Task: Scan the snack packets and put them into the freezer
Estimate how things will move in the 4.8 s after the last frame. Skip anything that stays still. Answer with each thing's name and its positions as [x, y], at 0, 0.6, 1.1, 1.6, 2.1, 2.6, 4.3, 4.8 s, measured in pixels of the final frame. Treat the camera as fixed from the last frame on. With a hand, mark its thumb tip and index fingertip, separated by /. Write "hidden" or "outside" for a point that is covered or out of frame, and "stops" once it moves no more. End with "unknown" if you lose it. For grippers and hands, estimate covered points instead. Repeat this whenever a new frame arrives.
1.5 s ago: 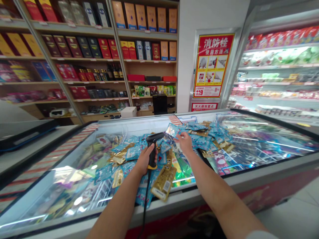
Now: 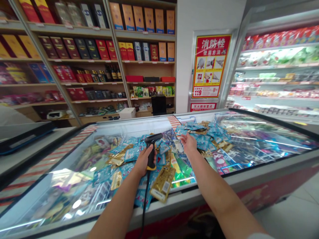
blue snack packet: [180, 135] [170, 135] [172, 138] [176, 136] [175, 136] [170, 133] [212, 134] hidden
right hand: [185, 133]/[186, 134] [171, 141]/[172, 140] [175, 140]/[176, 141] [179, 133]/[179, 133] [175, 142]/[177, 140] [174, 138]/[173, 137] [208, 129]/[211, 125] [166, 159]/[166, 143]

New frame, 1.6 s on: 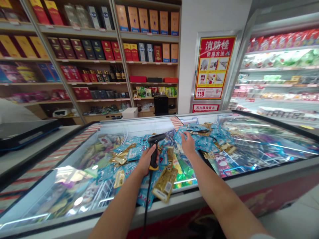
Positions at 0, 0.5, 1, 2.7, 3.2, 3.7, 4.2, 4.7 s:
blue snack packet: [179, 136] [177, 136] [173, 133] [214, 135] hidden hidden hidden hidden
gold snack packet: [170, 157] [170, 157] [170, 157] [170, 157] [170, 157] [172, 153] [176, 139] [179, 135]
right hand: [182, 134]/[181, 134] [177, 142]/[179, 140] [176, 139]/[175, 138] [211, 130]/[214, 127] [169, 159]/[168, 144] [170, 158]/[172, 147] [180, 136]/[182, 131] [184, 133]/[183, 131]

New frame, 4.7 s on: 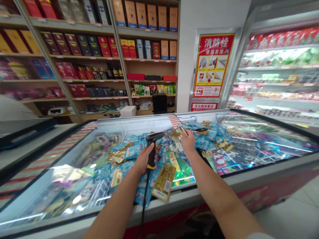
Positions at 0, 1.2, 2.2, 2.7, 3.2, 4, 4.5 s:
gold snack packet: [176, 134] [172, 135] [171, 132] [208, 124] hidden hidden hidden
gold snack packet with barcode: [163, 183] [163, 183] [163, 183] [163, 183] [163, 183] [164, 179] [169, 146]
right hand: [182, 131]/[182, 130] [174, 140]/[175, 137] [174, 138]/[173, 135] [207, 130]/[206, 126] unknown

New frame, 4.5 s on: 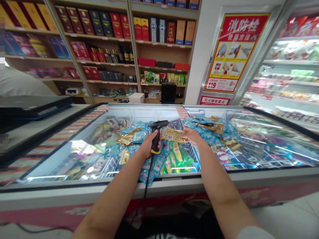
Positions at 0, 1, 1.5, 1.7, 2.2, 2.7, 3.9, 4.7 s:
gold snack packet with barcode: [174, 135] [176, 126] [196, 119] [217, 120] [212, 125] hidden hidden hidden
blue snack packet: hidden hidden hidden hidden [166, 132] [166, 133] [172, 132] [177, 123]
right hand: [178, 135]/[181, 133] [178, 128]/[181, 128] [198, 121]/[198, 121] [217, 125]/[220, 122] [213, 126]/[214, 120] [166, 136]/[168, 136] [176, 132]/[177, 130] [179, 127]/[184, 127]

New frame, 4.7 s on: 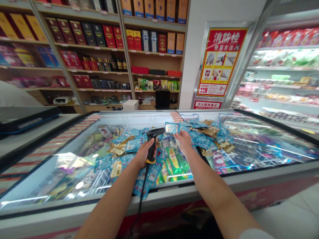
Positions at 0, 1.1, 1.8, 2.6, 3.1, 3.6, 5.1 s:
blue snack packet: [172, 129] [177, 132] [168, 138] [167, 138] [168, 138] [168, 137] hidden
right hand: [175, 132]/[179, 132] [179, 133]/[180, 133] [167, 138]/[167, 137] [172, 133]/[173, 136] stops

